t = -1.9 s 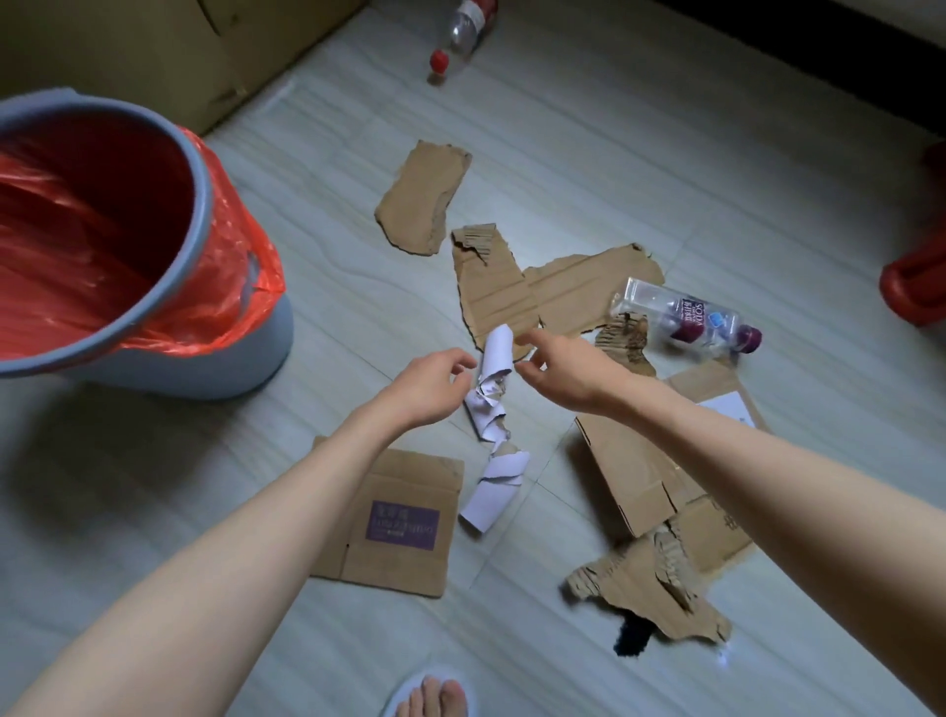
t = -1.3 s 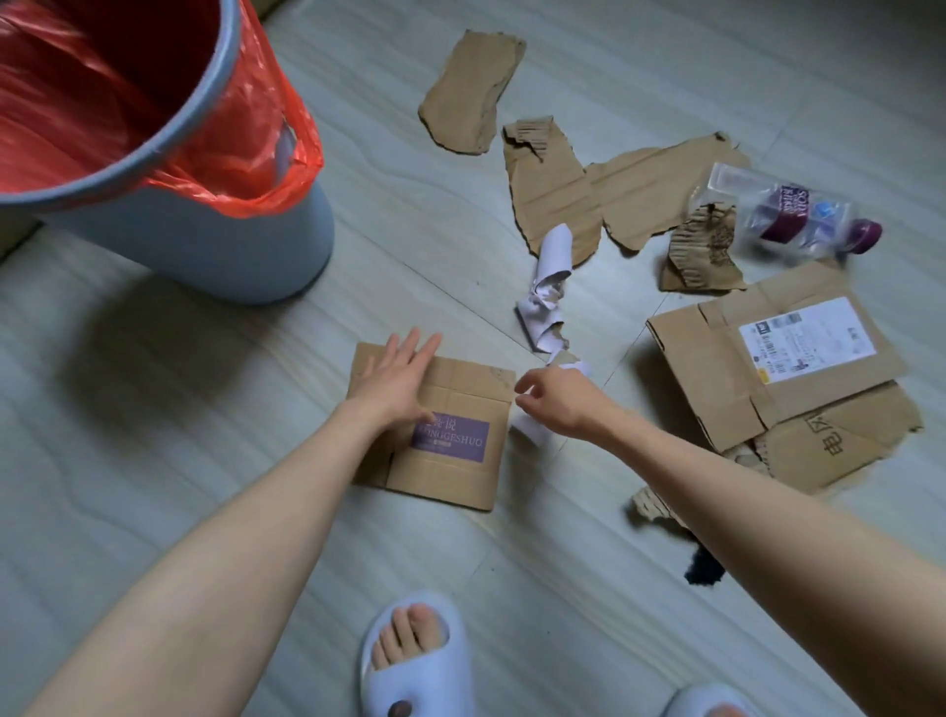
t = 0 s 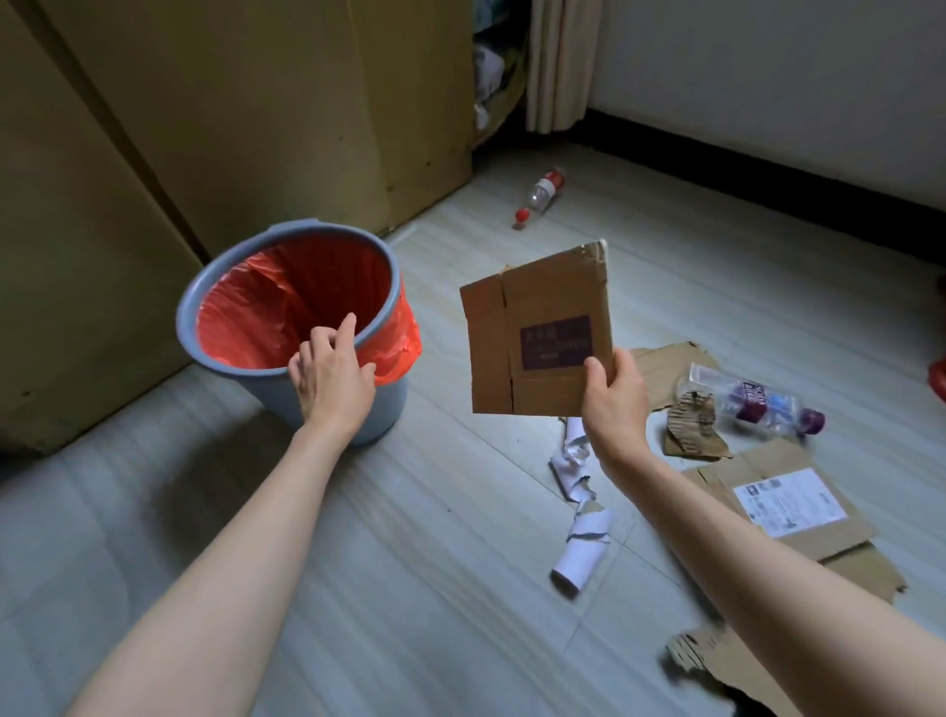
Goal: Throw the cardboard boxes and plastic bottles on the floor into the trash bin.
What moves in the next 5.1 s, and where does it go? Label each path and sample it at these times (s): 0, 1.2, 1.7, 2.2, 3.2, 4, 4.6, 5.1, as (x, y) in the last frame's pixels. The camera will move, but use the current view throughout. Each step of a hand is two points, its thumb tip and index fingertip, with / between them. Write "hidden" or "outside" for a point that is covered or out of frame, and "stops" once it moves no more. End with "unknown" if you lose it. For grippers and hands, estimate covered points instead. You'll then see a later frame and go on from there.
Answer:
blue trash bin with red liner: (300, 325) (442, 459) (465, 444) (449, 453) stops
flat cardboard with purple label: (538, 333) (460, 416) (448, 460) (465, 453) stops
flattened box with white shipping label: (783, 503) (783, 503) (783, 503) (783, 503) (783, 503) (768, 494) (865, 490) outside
jagged torn cardboard scrap: (724, 661) (724, 661) (724, 661) (724, 661) (724, 661) (724, 661) (731, 615) (685, 423)
left hand: (366, 365)/(344, 318) (317, 502)/(324, 451) (312, 420)/(307, 359) (316, 434)/(313, 373) (653, 510)/(671, 490) (689, 606)/(667, 586) (683, 591)/(696, 598) (626, 367)/(635, 367)
right hand: (594, 355)/(583, 357) (523, 412)/(514, 407) (463, 474)/(459, 438) (446, 451)/(450, 441) (735, 533)/(754, 551) (744, 525)/(734, 548) (839, 550)/(840, 528) (845, 439)/(873, 419)

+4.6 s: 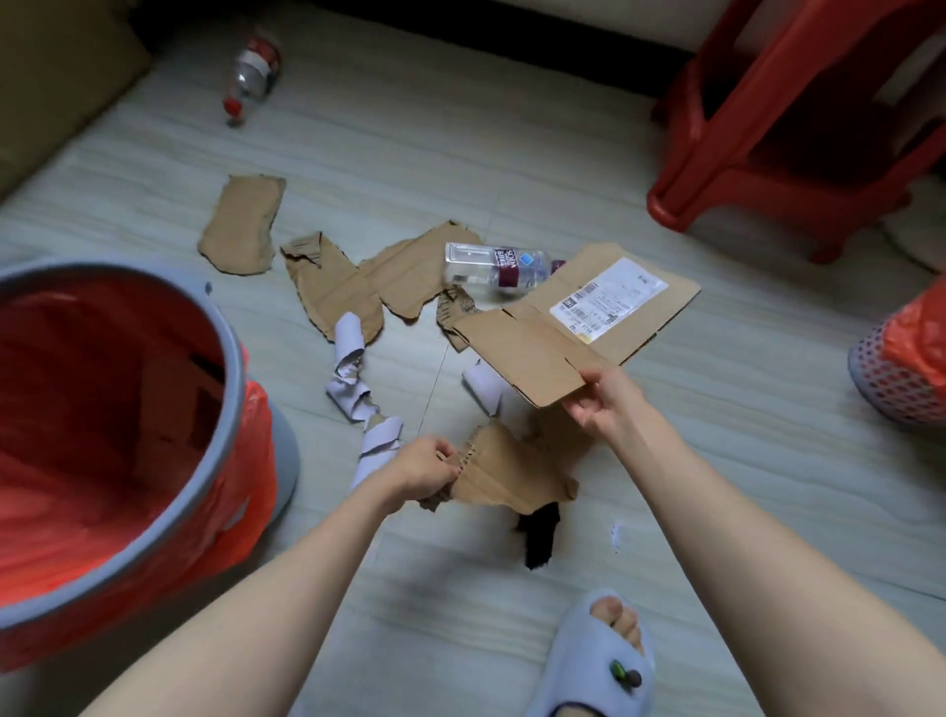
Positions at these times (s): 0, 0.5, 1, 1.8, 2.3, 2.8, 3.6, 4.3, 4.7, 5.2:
blue trash bin with red liner: (126, 451) (126, 451) (26, 465) outside outside outside (37, 419) (157, 403) (182, 405) (173, 422)
flattened box with white shipping label: (579, 318) (559, 105) (38, 147) (19, 422) outside outside (96, 429) (165, 432) (161, 419) (133, 421)
jagged torn cardboard scrap: (503, 470) (252, 330) outside stops
left hand: (449, 472)/(458, 475) (111, 272)/(162, 266) outside outside outside outside outside outside outside outside
right hand: (571, 380)/(571, 359) (491, 281)/(510, 249) (130, 313)/(100, 267) (155, 385)/(119, 371) (25, 354)/(46, 342) outside (71, 379)/(96, 370) (179, 384)/(168, 344) (161, 418)/(162, 385) (52, 413)/(106, 364)

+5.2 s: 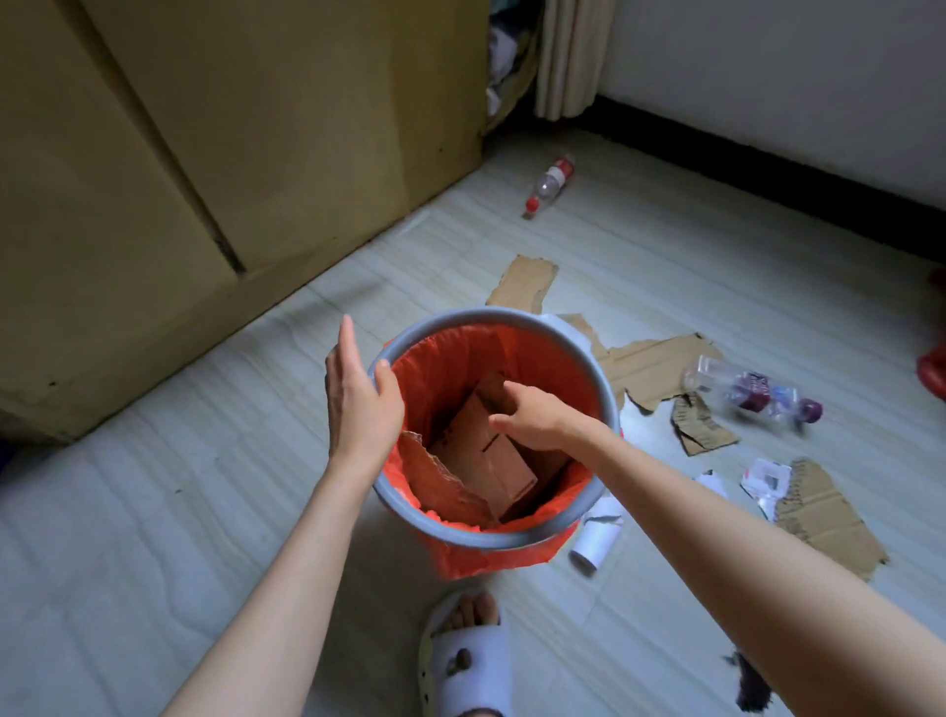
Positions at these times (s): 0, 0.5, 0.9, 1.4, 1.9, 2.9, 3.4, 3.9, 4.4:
blue trash bin with red liner: (492, 436) (459, 426) stops
torn cardboard with Chinese characters: (828, 517) (828, 517) (865, 542) (804, 521) (821, 503) (782, 475) (801, 502) (805, 490) (790, 536)
left hand: (378, 359)/(343, 315) (770, 401)/(770, 351) (754, 489)/(752, 451) (723, 492)/(719, 467) (826, 488)/(798, 403) (787, 462)/(785, 432) (786, 464)/(839, 450) (777, 485)/(816, 456) (785, 490)/(807, 486)
right hand: (490, 414)/(508, 387) (875, 417)/(832, 423) (845, 536)/(856, 552) (825, 545)/(826, 547) (857, 514)/(854, 505) (807, 499)/(801, 491) (906, 462)/(822, 493) (862, 485)/(843, 488) (821, 544)/(803, 514)

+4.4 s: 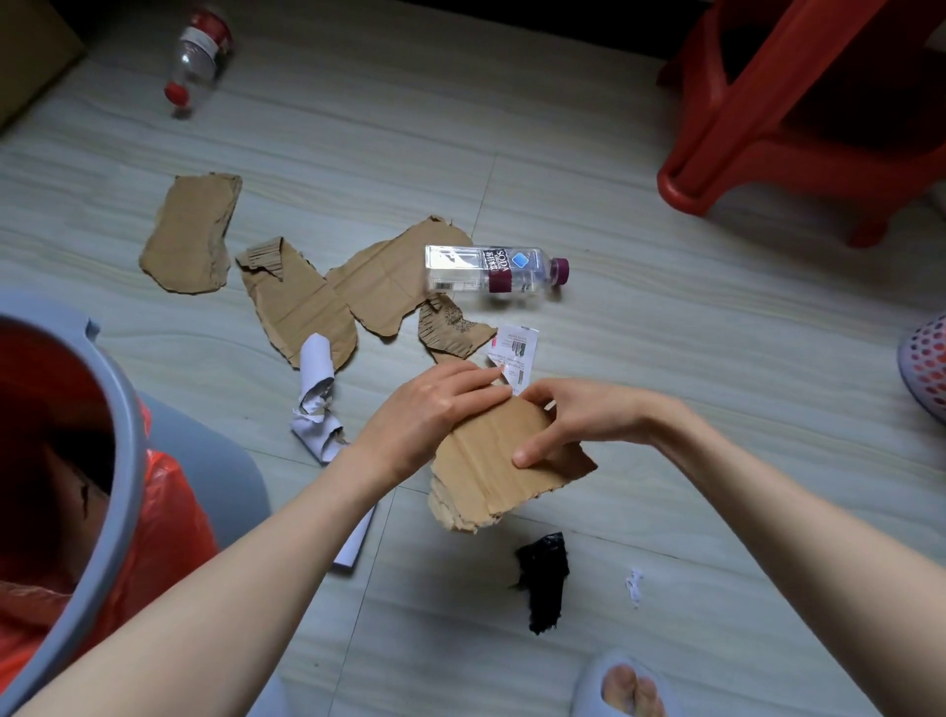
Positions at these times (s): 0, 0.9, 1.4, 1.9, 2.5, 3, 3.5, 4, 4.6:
torn cardboard with Chinese characters: (495, 458) (494, 508) (483, 509) (500, 508) (485, 508) (473, 460) (460, 382) (429, 336) (433, 326)
oval cardboard scrap with corrugated corner: (296, 303) (296, 303) (296, 303) (296, 303) (296, 303) (296, 303) (296, 303) (293, 294) (294, 255)
left hand: (473, 410)/(501, 391) (474, 506)/(477, 431) (446, 487)/(446, 462) (466, 489)/(470, 435) (479, 512)/(468, 484) (477, 465)/(474, 448) (435, 390)/(430, 385) (373, 341)/(307, 300) (308, 297)/(308, 305)
right hand: (513, 462)/(513, 420) (506, 500)/(476, 435) (459, 446)/(457, 413) (465, 435)/(453, 396) (457, 428)/(443, 409) (492, 364)/(530, 354) (452, 379)/(452, 369) (412, 325)/(422, 319) (429, 317)/(435, 313)

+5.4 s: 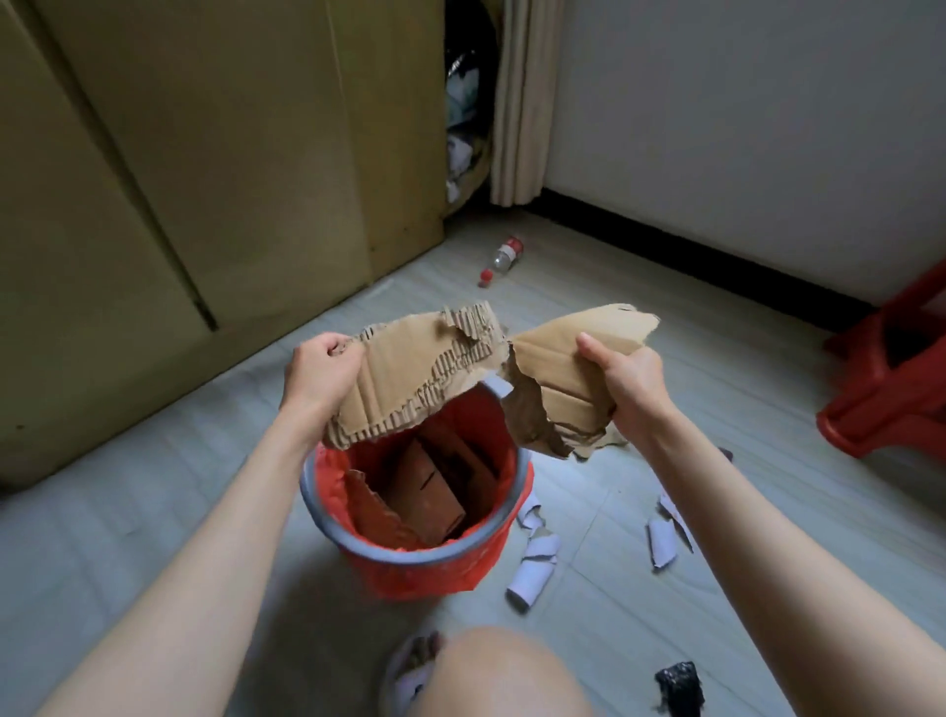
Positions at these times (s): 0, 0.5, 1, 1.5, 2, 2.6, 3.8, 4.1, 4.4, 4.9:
blue trash bin with red liner: (417, 480) (417, 480) (417, 480) (442, 478) (446, 479) (412, 487) (355, 449) stops
torn cardboard with Chinese characters: (573, 377) (482, 379) (446, 396) (417, 471) (391, 510) (386, 493) stops
oval cardboard scrap with corrugated corner: (414, 370) (371, 433) (398, 471) hidden hidden hidden hidden hidden hidden hidden
oblong cardboard scrap printed AM: (461, 347) (461, 347) (461, 347) (461, 347) (461, 347) (461, 347) (458, 348) (470, 355) (498, 361) (572, 446)
large creased cardboard scrap: (582, 413) (582, 413) (582, 413) (582, 413) (582, 413) (582, 413) (583, 402) (581, 406) (574, 423) (583, 531)
small crumpled cardboard scrap: (603, 436) (521, 433) hidden hidden hidden hidden hidden hidden hidden hidden
clear soda bottle with purple cap: (664, 433) (664, 433) (664, 433) (664, 433) (664, 433) (664, 433) (664, 433) (664, 433) (653, 420) (666, 456)
left hand: (355, 345)/(366, 360) (327, 422)/(336, 424) (316, 432)/(348, 410) (302, 431)/(300, 401) (301, 442)/(297, 411) (303, 433)/(293, 397) (488, 375)/(457, 358) (474, 379)/(466, 372) (492, 384)/(489, 379) (550, 444)/(543, 436)
right hand: (578, 337)/(582, 335) (494, 348)/(491, 353) (458, 368)/(456, 359) (419, 455)/(425, 447) (377, 500)/(405, 464) (409, 432)/(399, 437) (551, 434)/(566, 407) (563, 460)/(573, 435) (573, 471)/(574, 472) (600, 585)/(590, 571)

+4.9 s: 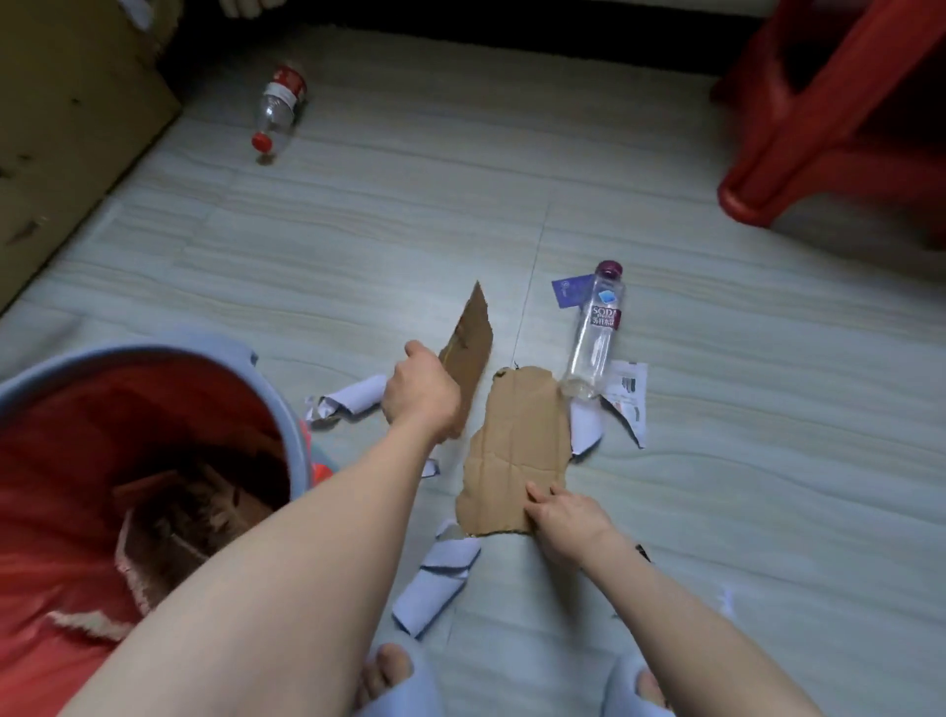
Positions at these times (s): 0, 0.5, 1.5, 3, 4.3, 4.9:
oblong cardboard scrap printed AM: (466, 355) (518, 439) (487, 306) outside outside (624, 78)
large creased cardboard scrap: (516, 448) (570, 456) (724, 250) (539, 293) (442, 329) (385, 287)
clear soda bottle with purple cap: (594, 331) (658, 451) stops
left hand: (426, 372)/(416, 360) (472, 490)/(462, 483) (451, 343)/(447, 355) (373, 309)/(344, 96) (265, 289)/(284, 120) (300, 323)/(279, 242)
right hand: (549, 513)/(535, 494) (582, 498)/(591, 507) (774, 290)/(779, 247) (687, 288)/(643, 188) unknown

